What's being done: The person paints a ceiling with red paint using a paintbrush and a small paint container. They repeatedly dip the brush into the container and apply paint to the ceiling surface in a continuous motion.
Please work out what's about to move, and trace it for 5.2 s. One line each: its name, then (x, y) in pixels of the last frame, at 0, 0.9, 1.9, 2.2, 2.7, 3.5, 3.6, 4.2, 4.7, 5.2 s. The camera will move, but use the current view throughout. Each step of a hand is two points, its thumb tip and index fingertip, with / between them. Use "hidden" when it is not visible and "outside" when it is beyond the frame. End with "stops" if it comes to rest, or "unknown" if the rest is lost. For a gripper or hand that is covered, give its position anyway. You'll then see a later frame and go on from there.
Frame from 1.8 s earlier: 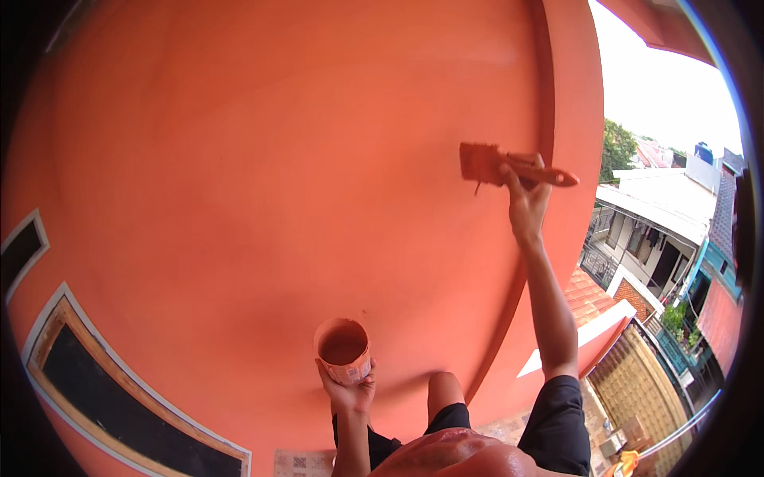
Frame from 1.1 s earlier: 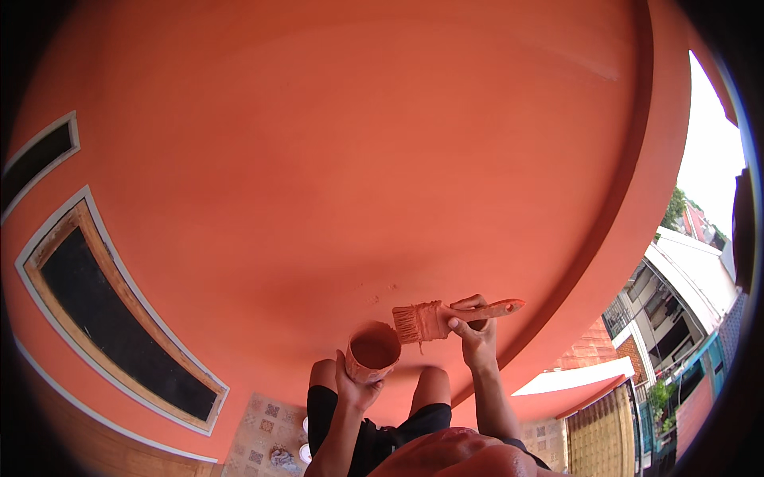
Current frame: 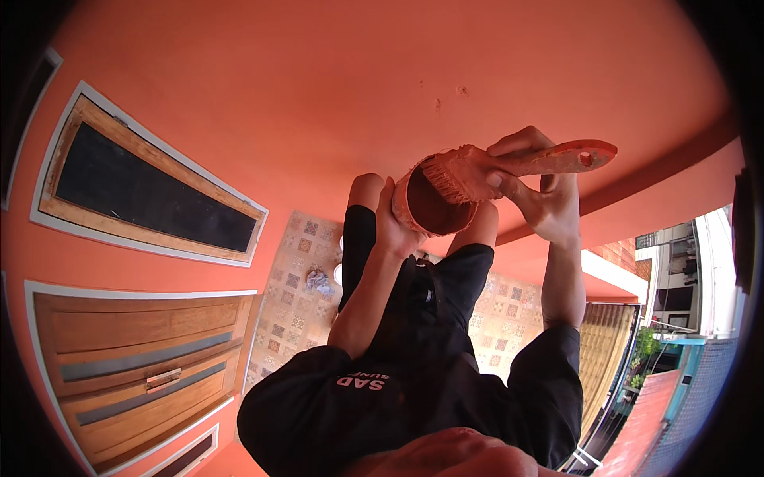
paint-covered paintbrush: (501, 168) (460, 187) (464, 196) (478, 188) (510, 148) hidden hidden hidden hidden hidden
small paint container: (434, 199) (432, 201) (428, 201) (430, 182) (438, 161) (397, 96) (396, 97) (406, 94) (402, 90) (417, 90)
left hand: (382, 179)/(423, 168) (382, 180)/(430, 169) (381, 184)/(425, 180) (382, 175)/(419, 172) (391, 157)/(424, 151) (349, 105)/(396, 92) (349, 102)/(397, 91) (366, 95)/(410, 85) (358, 92)/(408, 84) (377, 87)/(425, 84)
right hand: (486, 180)/(488, 164) (450, 201)/(443, 185) (455, 201)/(443, 186) (468, 187)/(463, 160) (510, 140)/(510, 134) unknown

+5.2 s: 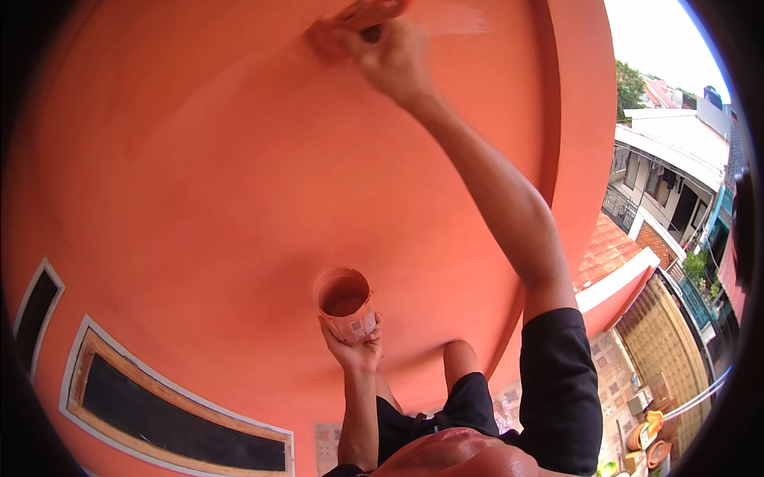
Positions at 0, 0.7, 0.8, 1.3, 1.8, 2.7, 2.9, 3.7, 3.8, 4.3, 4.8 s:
paint-covered paintbrush: (352, 24) (373, 5) (450, 1) (334, 37) outside outside (224, 83) (204, 108) (167, 178) (255, 14) (113, 169)
small paint container: (345, 305) (357, 300) (362, 300) (357, 304) (348, 316) (320, 333) (318, 333) (313, 338) (312, 339) (303, 347) (301, 351)
left hand: (319, 316)/(348, 298) (333, 310)/(361, 293) (338, 309)/(366, 293) (330, 315)/(360, 296) (319, 329)/(347, 310) (293, 349)/(317, 328) (291, 350)/(315, 328) (289, 359)/(308, 335) (288, 361)/(308, 336) (281, 368)/(300, 344) (279, 374)/(296, 348)
right hand: (348, 34)/(351, 31) (398, 5)/outside outside (352, 31)/(335, 28) outside outside (248, 70)/(225, 70) (220, 92)/(203, 94) (169, 162)/(162, 169) (232, 37)/(238, 29) (141, 163)/(134, 165)

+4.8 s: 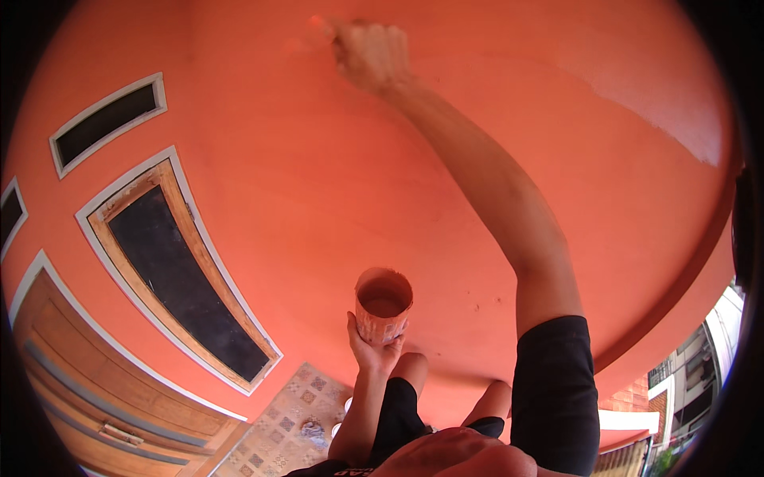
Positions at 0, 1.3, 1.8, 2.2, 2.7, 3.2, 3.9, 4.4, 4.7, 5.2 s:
paint-covered paintbrush: (322, 31) (585, 73) (664, 119) (682, 258) (563, 315) (501, 330) (513, 354) (473, 374) (467, 373) (466, 375)
small paint container: (383, 305) (394, 304) (413, 317) (439, 322) (450, 349) (443, 356) (457, 378) stops
left hand: (347, 312)/(379, 300) (361, 306)/(394, 298) (381, 314)/(414, 310) (407, 319)/(441, 316) (417, 344)/(449, 341) (406, 349)/(435, 345) (413, 362)/(446, 354) (417, 364)/(449, 357) (419, 362)/(449, 355) (409, 364)/(447, 357)
right hand: (357, 45)/(347, 42) (587, 73)/(585, 67) (653, 108)/(660, 107) (688, 257)/(689, 254) (571, 315)/(574, 311) (501, 333)/(511, 322) (508, 356)/(508, 351) (467, 382)/(471, 373) (463, 381)/(464, 369) (464, 383)/(463, 373)

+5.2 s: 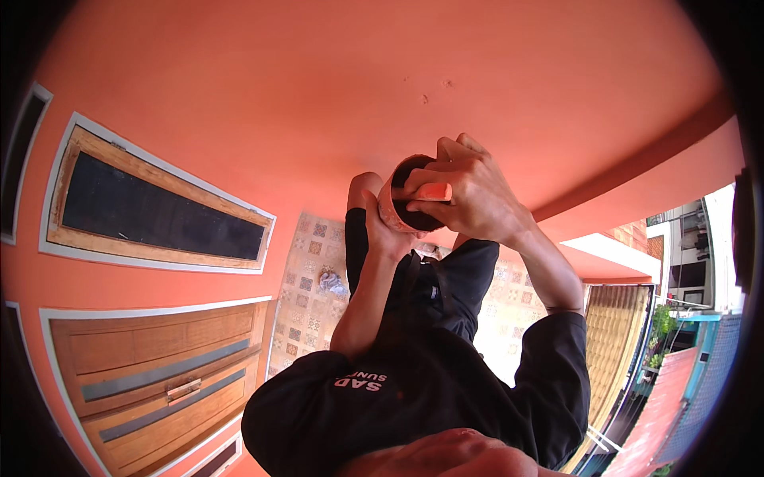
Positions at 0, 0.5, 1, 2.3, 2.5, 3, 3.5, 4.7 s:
paint-covered paintbrush: (418, 193) (436, 197) (466, 163) (490, 78) (552, 0) hidden hidden hidden
small paint container: (413, 196) (414, 191) (411, 177) (400, 128) (394, 120) (380, 110) (388, 110) (385, 101)
left hand: (356, 188)/(401, 169) (372, 179)/(410, 167) (363, 180)/(396, 167) (353, 133)/(393, 121) (347, 128)/(391, 115) (336, 117)/(378, 101) (349, 115)/(391, 104) (348, 103)/(388, 94)
right hand: (419, 205)/(411, 191) (441, 213)/(429, 194) (443, 166)/(452, 163) (511, 79)/(517, 73) (573, 12)/(578, 6) unknown

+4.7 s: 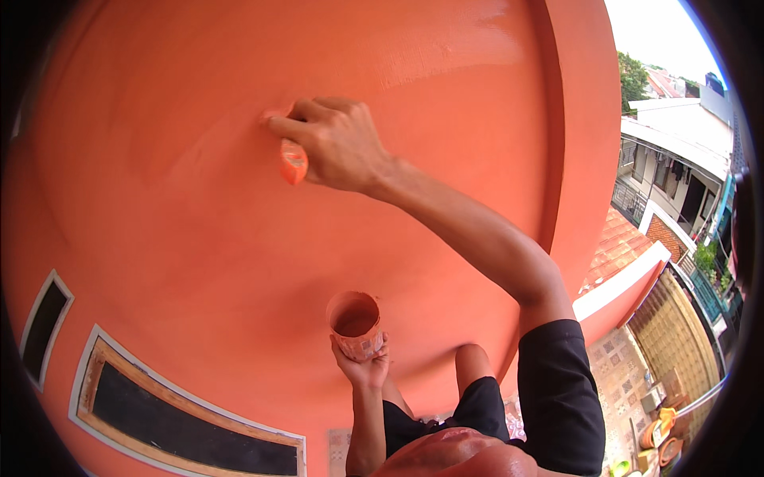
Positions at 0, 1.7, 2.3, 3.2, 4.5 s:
paint-covered paintbrush: (288, 141) (232, 140) (539, 21) (513, 46) (169, 240)
small paint container: (356, 324) (352, 340) (350, 342) (343, 351) (336, 358)
left hand: (331, 336)/(356, 319) (328, 352)/(350, 331) (323, 356)/(345, 336) (318, 366)/(338, 344) (313, 381)/(329, 356)
right hand: (314, 132)/(291, 116) (262, 125)/(243, 122) (509, 16)/(513, 12) (482, 44)/(480, 33) (181, 218)/(171, 223)

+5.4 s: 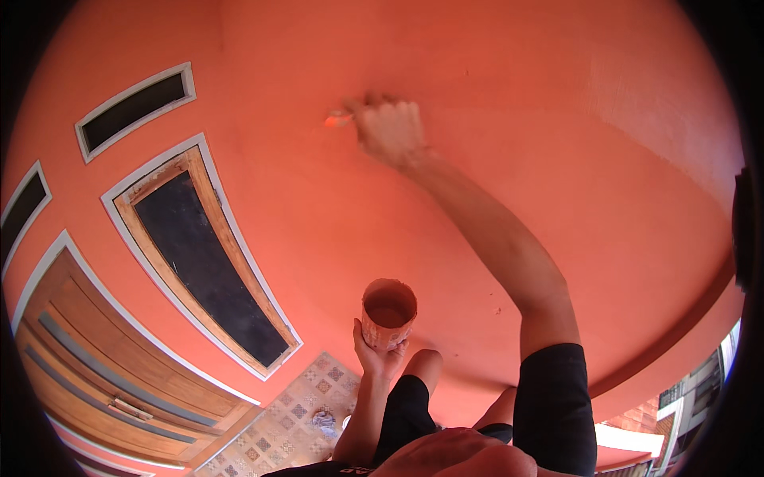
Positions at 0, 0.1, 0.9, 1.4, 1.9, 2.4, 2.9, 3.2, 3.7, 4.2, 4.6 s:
paint-covered paintbrush: (352, 111) (453, 73) (367, 120) (509, 66) (523, 65) (376, 92) (598, 40) (434, 130) (508, 225) (530, 319) (480, 339)
small paint container: (388, 314) (393, 313) (393, 310) (399, 308) (398, 309) (397, 309) (395, 310) (403, 308) (402, 315) (433, 343) (429, 362)
left hand: (354, 318)/(383, 306) (358, 318)/(388, 306) (357, 317)/(385, 304) (364, 314)/(392, 302) (363, 314)/(391, 302) (363, 315)/(392, 303) (362, 315)/(391, 304) (369, 310)/(400, 303) (371, 317)/(405, 310) (397, 330)/(425, 330) (398, 346)/(427, 346)
right hand: (369, 113)/(364, 107) (446, 84)/(454, 82) (378, 122)/(372, 118) (506, 67)/(500, 54) (505, 70)/(506, 69) (393, 87)/(376, 81) (579, 49)/(580, 39) (445, 128)/(433, 124) (503, 225)/(505, 215) (539, 320)/(548, 309) (477, 344)/(486, 331)

